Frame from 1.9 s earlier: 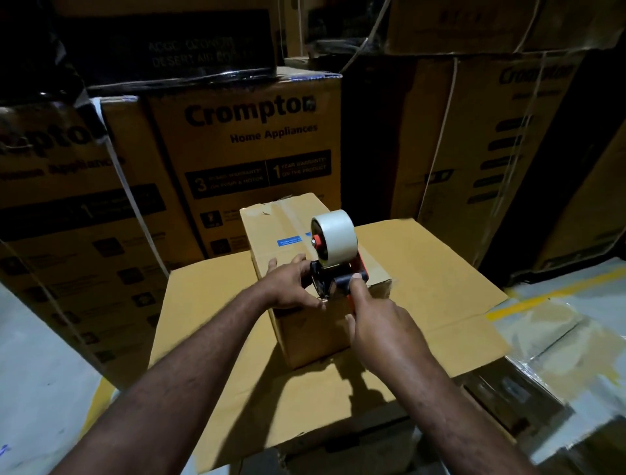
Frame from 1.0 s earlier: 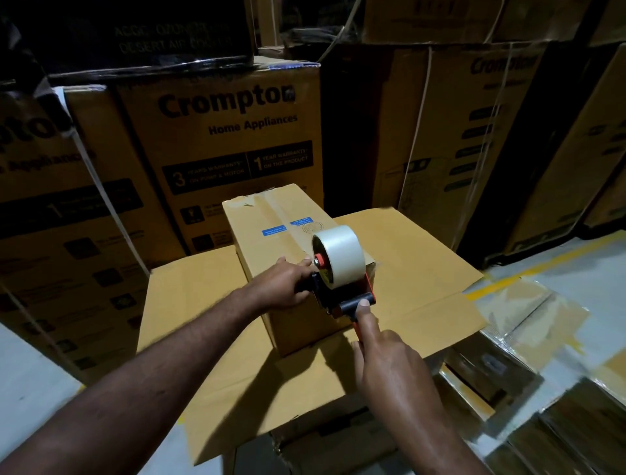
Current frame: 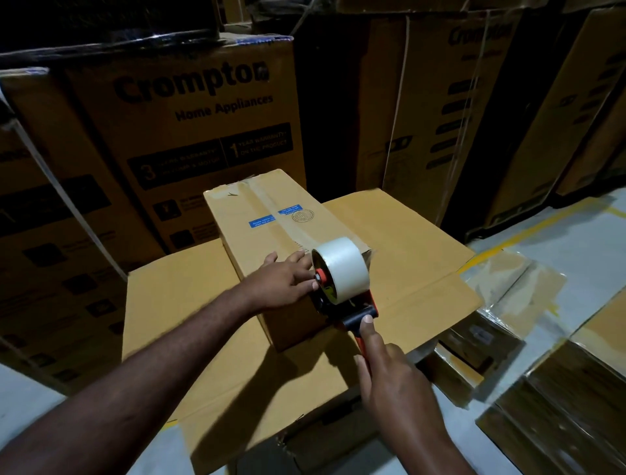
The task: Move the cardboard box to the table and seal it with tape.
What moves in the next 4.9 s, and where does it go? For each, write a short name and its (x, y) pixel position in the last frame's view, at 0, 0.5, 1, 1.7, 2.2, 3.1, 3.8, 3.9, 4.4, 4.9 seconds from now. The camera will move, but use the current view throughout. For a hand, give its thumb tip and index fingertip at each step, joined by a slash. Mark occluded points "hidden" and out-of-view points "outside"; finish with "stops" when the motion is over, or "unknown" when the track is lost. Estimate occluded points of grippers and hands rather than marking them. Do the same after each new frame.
small cardboard box with blue labels: (284, 248) (284, 248) (284, 248) (284, 248) (284, 248) (305, 251) (314, 239) stops
red and black tape dispenser with tape roll: (345, 294) (352, 300) (333, 284) (343, 322) (354, 314) (347, 214) (274, 192) (267, 191) (249, 230) (249, 242)
left hand: (315, 280)/(323, 277) (320, 279)/(330, 260) (306, 281)/(311, 259) (315, 296)/(308, 256) (323, 274)/(308, 245) (247, 280)/(266, 259) (245, 209)/(256, 226) (241, 219)/(248, 230) (202, 237)/(208, 239) (195, 236)/(199, 238)
right hand: (352, 350)/(369, 304) (355, 355)/(373, 312) (346, 338)/(354, 292) (338, 361)/(346, 327) (359, 352)/(368, 319) (360, 255)/(366, 220) (295, 245)/(298, 199) (292, 246)/(292, 202) (278, 268)/(268, 229) (280, 286)/(268, 245)

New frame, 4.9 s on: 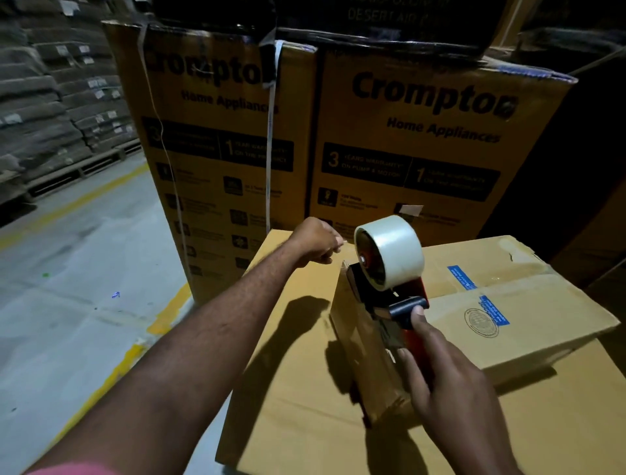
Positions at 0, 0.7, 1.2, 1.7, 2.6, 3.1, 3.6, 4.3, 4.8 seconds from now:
red and black tape dispenser with tape roll: (390, 288) (396, 297) (395, 296) (386, 282) (390, 318) (429, 377) (435, 388) (438, 437) (437, 447)
left hand: (338, 239)/(341, 244) (345, 251)/(346, 253) (341, 237)/(344, 235) (349, 253)/(359, 259) (397, 292)/(379, 266) (389, 297)/(383, 266) (387, 319)/(386, 282) (413, 328)/(408, 296) (421, 393)/(417, 338)
right hand: (394, 358)/(409, 305) (400, 381)/(415, 326) (397, 367)/(415, 316) (392, 351)/(407, 294) (421, 392)/(422, 322) (451, 472)/(467, 388) outside/(492, 413) outside/(481, 461) outside

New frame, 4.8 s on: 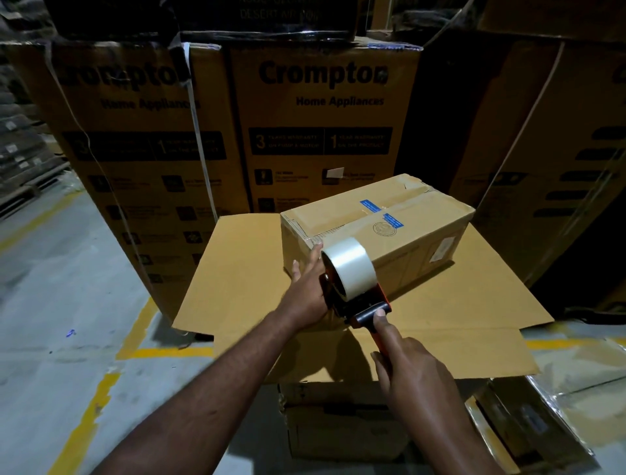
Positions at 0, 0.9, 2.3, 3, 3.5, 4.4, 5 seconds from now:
red and black tape dispenser with tape roll: (354, 292) (354, 297) (301, 166) (293, 183) (298, 182) stops
left hand: (351, 282)/(342, 247) (351, 287)/(335, 248) (302, 251)/(286, 232) (287, 236)/(273, 220) (285, 226)/(281, 217) (282, 205)/(292, 211) (291, 240)/(280, 230)
right hand: (370, 347)/(383, 294) (361, 373)/(376, 314) (305, 193)/(315, 177) (296, 203)/(301, 189) stops

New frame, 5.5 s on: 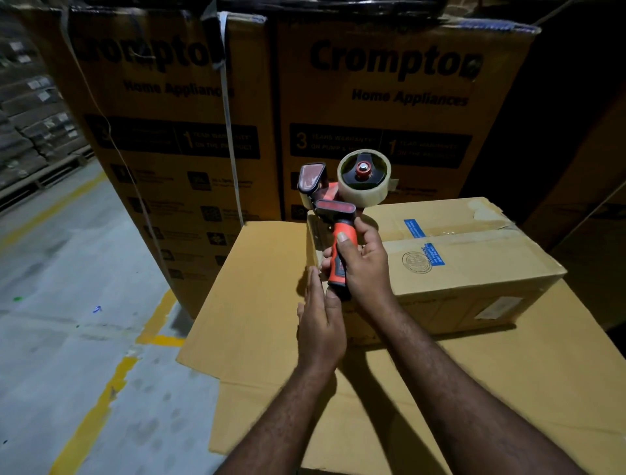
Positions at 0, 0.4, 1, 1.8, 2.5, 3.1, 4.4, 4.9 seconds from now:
small cardboard box with blue labels: (428, 267) (429, 270) (414, 282) (417, 263) stops
red and black tape dispenser with tape roll: (342, 207) (386, 205) (460, 222) (599, 212) outside outside (576, 231) (573, 224)
left hand: (332, 289)/(313, 264) (330, 283)/(312, 264) (285, 271)/(295, 268) (498, 179)/(522, 225) (577, 207)/(577, 210) (562, 215)/(570, 215) (496, 213)/(503, 218) (509, 220)/(505, 230)
right hand: (341, 236)/(349, 217) (382, 242)/(398, 216) (453, 262)/(473, 236) (587, 280)/(623, 234) outside outside (571, 270)/(602, 247) (568, 263)/(592, 237)

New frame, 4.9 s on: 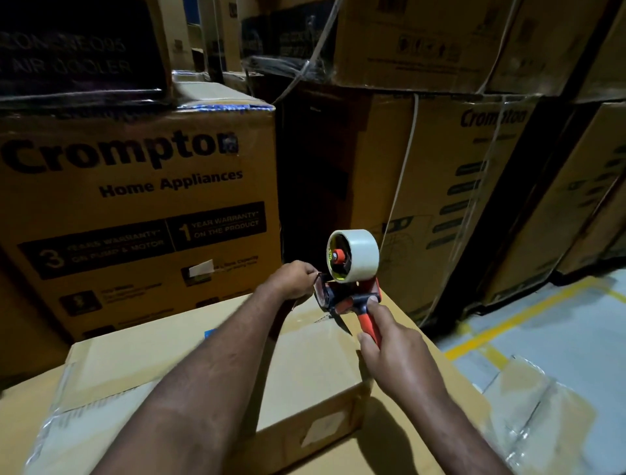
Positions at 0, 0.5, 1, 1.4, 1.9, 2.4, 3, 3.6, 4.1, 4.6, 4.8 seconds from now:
red and black tape dispenser with tape roll: (351, 284) (359, 288) (385, 326) (397, 337) (443, 390) (404, 359) (393, 376) (405, 389) (413, 410) (402, 394) (399, 389)
left hand: (320, 274)/(321, 285) (320, 274)/(313, 286) (343, 304)/(338, 317) (349, 312)/(353, 305) (364, 328)/(367, 328) (343, 368)/(347, 313) (328, 348)/(332, 313) (343, 305)/(340, 330) (345, 339)/(341, 337) (362, 345)/(352, 327) (362, 347)/(350, 333)
right hand: (360, 327)/(369, 291) (372, 325)/(375, 294) (397, 370)/(400, 331) (403, 376)/(402, 335) (437, 429)/(441, 376) (403, 385)/(408, 339) (399, 412)/(406, 363) (400, 425)/(411, 377) (406, 450)/(416, 398) (400, 442)/(410, 391) (398, 443)/(409, 391)

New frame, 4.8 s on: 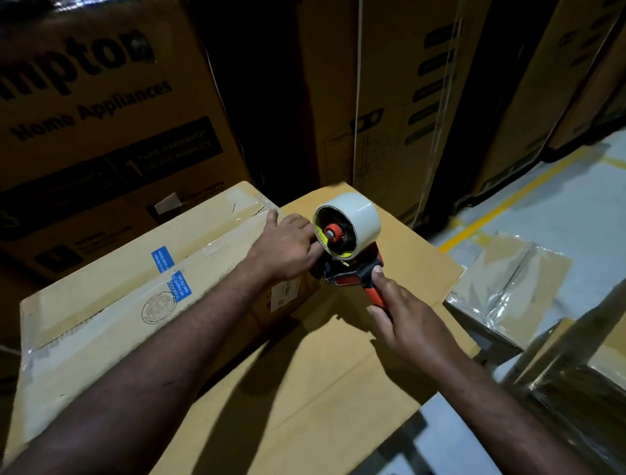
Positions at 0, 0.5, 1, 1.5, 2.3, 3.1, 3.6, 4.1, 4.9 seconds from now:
small cardboard box with blue labels: (174, 304) (174, 304) (174, 304) (174, 304) (124, 353) (152, 343) (166, 328) (172, 318) (172, 318)
red and black tape dispenser with tape roll: (350, 255) (348, 256) (348, 292) (371, 296) (337, 254) (301, 268) stops
left hand: (326, 236)/(319, 230) (326, 245)/(313, 234) (329, 262)/(316, 244) (328, 240)/(317, 242) (309, 333)/(300, 306) (241, 403)/(241, 368) (184, 389)/(159, 356) (188, 392)/(178, 356) (189, 397)/(147, 370)
right hand: (368, 307)/(375, 264) (363, 307)/(370, 264) (356, 336)/(359, 303) (381, 322)/(381, 301) (334, 266)/(336, 259) (262, 232)/(257, 236) (246, 283)/(252, 239) (217, 371)/(195, 340) (254, 334)/(241, 321)

